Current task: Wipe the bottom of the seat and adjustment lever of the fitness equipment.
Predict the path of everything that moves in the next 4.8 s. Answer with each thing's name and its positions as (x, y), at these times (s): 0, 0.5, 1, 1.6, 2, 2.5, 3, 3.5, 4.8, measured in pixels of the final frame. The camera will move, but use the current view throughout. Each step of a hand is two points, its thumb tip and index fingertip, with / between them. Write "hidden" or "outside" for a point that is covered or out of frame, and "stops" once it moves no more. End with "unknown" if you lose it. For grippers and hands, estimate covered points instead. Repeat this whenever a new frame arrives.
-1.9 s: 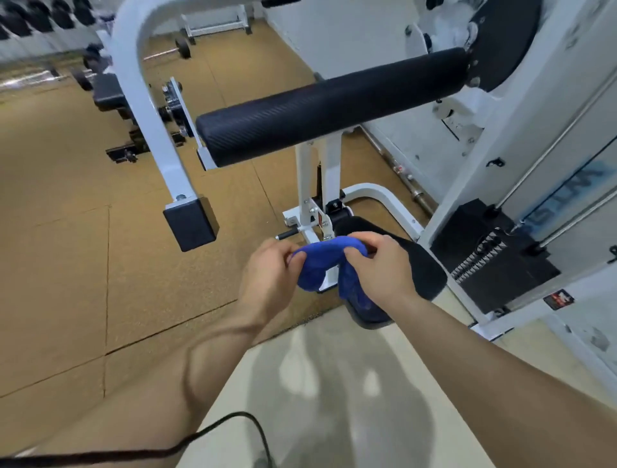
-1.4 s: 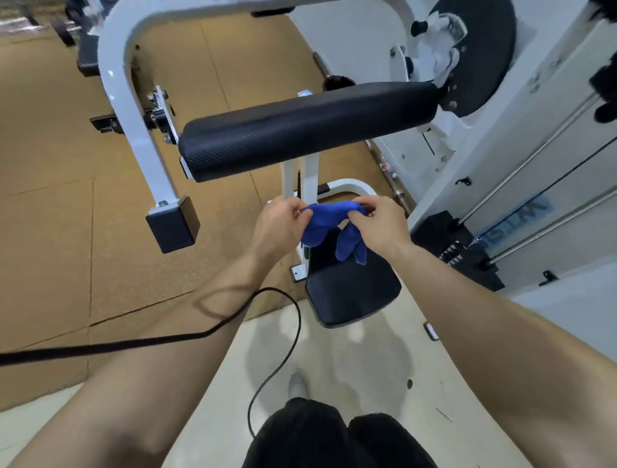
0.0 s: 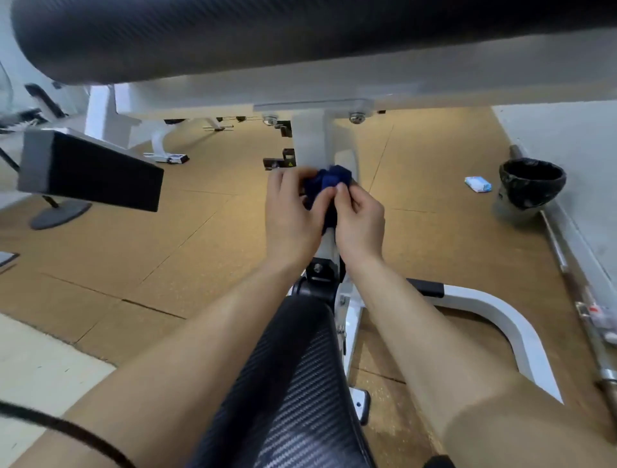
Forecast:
blue cleaning cloth: (328, 183) (332, 209) (332, 235) (339, 261) (352, 306) (354, 302) (360, 289) (366, 277) (351, 344)
left hand: (327, 187)/(316, 174) (325, 202)/(322, 201) (325, 225)/(318, 225) (333, 253)/(332, 252) (356, 284)/(359, 288) (354, 287)/(355, 289) (354, 275)/(358, 275) (357, 260)/(356, 268) (345, 324)/(351, 327)
right hand: (341, 184)/(326, 200) (340, 210)/(333, 225) (343, 225)/(339, 239) (348, 256)/(347, 247) (360, 307)/(350, 319) (360, 304)/(355, 326) (363, 287)/(354, 285) (362, 279)/(354, 292) (340, 360)/(337, 377)

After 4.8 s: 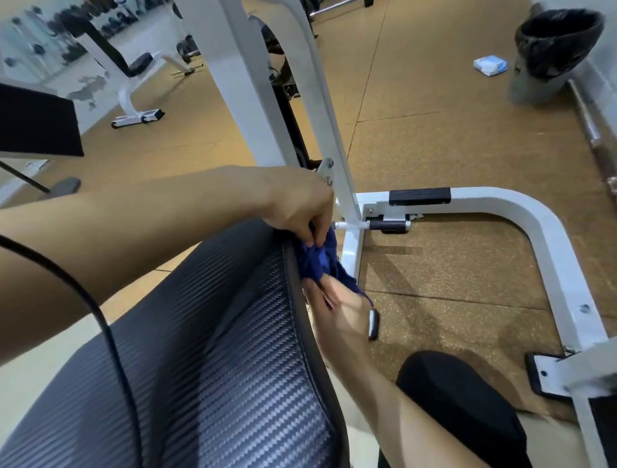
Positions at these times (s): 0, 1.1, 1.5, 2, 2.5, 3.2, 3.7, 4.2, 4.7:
blue cleaning cloth: (320, 261) (324, 231) (403, 192) (525, 182) (412, 265) (336, 265) (335, 254) (342, 278) (351, 302)
left hand: (310, 239)/(319, 242) (324, 213)/(332, 216) (399, 156)/(412, 156) (501, 140)/(518, 137) (393, 262)/(394, 253) (329, 271)/(326, 279) (333, 264)/(330, 269) (337, 281)/(335, 288) (348, 304)/(347, 310)
right hand: (308, 279)/(305, 298) (321, 240)/(315, 251) (426, 187)/(410, 174) (555, 158)/(526, 133) (415, 251)/(410, 239) (337, 253)/(333, 250) (332, 240)/(332, 240) (339, 267)/(335, 272) (350, 293)/(348, 292)

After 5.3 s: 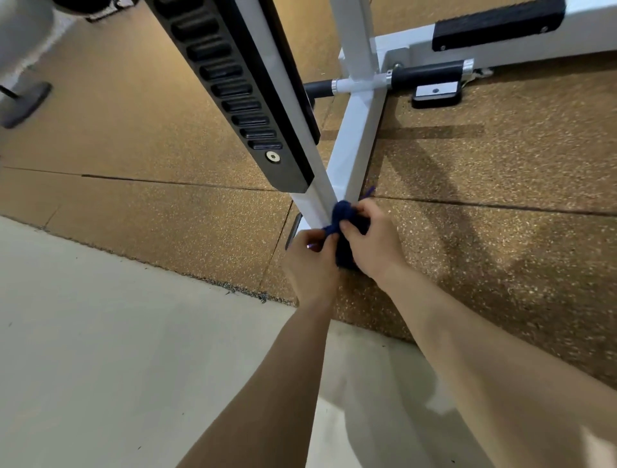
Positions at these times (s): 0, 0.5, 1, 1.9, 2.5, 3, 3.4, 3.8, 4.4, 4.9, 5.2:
blue cleaning cloth: (345, 227) (315, 204) (339, 233) outside hidden hidden hidden hidden hidden hidden hidden
left hand: (332, 232)/(331, 233) (285, 202)/(284, 202) (330, 235)/(324, 240) (317, 17)/(297, 28) unknown
right hand: (340, 223)/(344, 217) (305, 200)/(329, 193) (334, 233)/(342, 220) outside unknown

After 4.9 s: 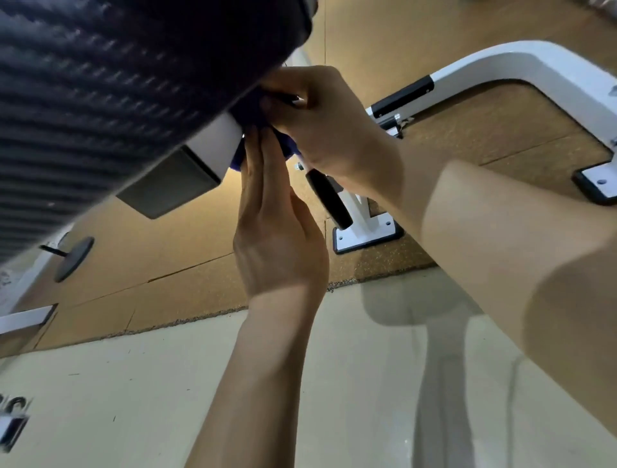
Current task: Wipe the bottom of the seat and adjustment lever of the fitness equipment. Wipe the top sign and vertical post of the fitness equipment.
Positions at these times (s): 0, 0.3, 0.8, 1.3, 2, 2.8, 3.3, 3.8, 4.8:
blue cleaning cloth: (260, 121) (230, 169) (242, 150) (259, 88) (434, 268) hidden hidden hidden hidden
left hand: (273, 189)/(257, 125) (255, 271)/(241, 184) (257, 208)/(242, 176) (298, 164)/(278, 109) (394, 276)/(401, 270) unknown
right hand: (273, 101)/(245, 111) (244, 140)/(219, 141) (239, 130)/(211, 137) (269, 74)/(250, 71) (426, 223)/(414, 211) unknown

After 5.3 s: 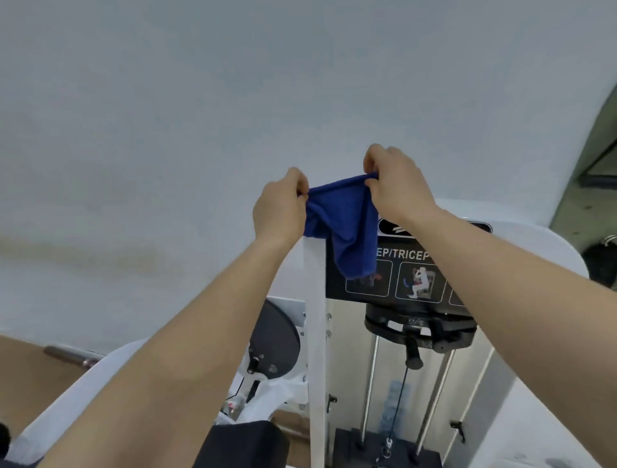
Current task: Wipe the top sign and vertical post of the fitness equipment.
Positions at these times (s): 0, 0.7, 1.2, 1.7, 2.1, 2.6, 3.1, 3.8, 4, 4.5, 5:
blue cleaning cloth: (343, 220) (341, 229) (356, 226) (499, 244) (503, 245) (363, 229) (389, 229) (428, 236) (349, 230) (340, 234) (316, 239)
left hand: (294, 198)/(304, 192) (325, 189)/(332, 181) (348, 195)/(352, 185) (520, 206)/(516, 201) (521, 213)/(516, 203) (362, 198)/(368, 187) (387, 200)/(389, 189) (428, 208)/(428, 196) (349, 202)/(349, 196) (333, 221)/(328, 198) (311, 246)/(294, 227)
right hand: (376, 177)/(370, 171) (349, 194)/(350, 190) (360, 204)/(359, 191) (528, 224)/(516, 208) (532, 218)/(520, 204) (374, 201)/(376, 198) (403, 206)/(406, 211) (443, 211)/(437, 201) (353, 210)/(359, 198) (348, 224)/(347, 196) (320, 234)/(305, 212)

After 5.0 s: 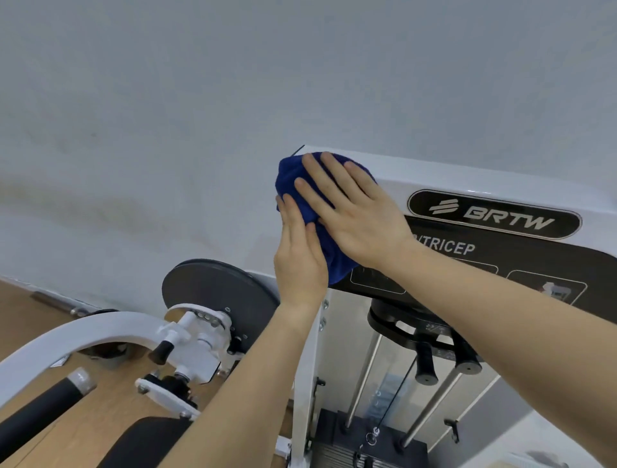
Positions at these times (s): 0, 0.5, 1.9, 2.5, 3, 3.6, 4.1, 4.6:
blue cleaning cloth: (318, 212) (321, 246) (310, 310) (308, 305) (301, 331) (302, 340) (306, 339) (308, 349)
left hand: (310, 220)/(289, 192) (296, 235)/(299, 216) (300, 303)/(296, 282) (299, 309)/(300, 297) (291, 322)/(294, 322) (299, 336)/(297, 339) (299, 341)/(306, 339) (298, 345)/(305, 342)
right hand: (325, 206)/(307, 172) (317, 242)/(293, 210) (325, 320)/(336, 293) (316, 306)/(325, 292) (316, 329)/(315, 328) (311, 335)/(309, 332) (311, 340)/(314, 329) (317, 336)/(322, 321)

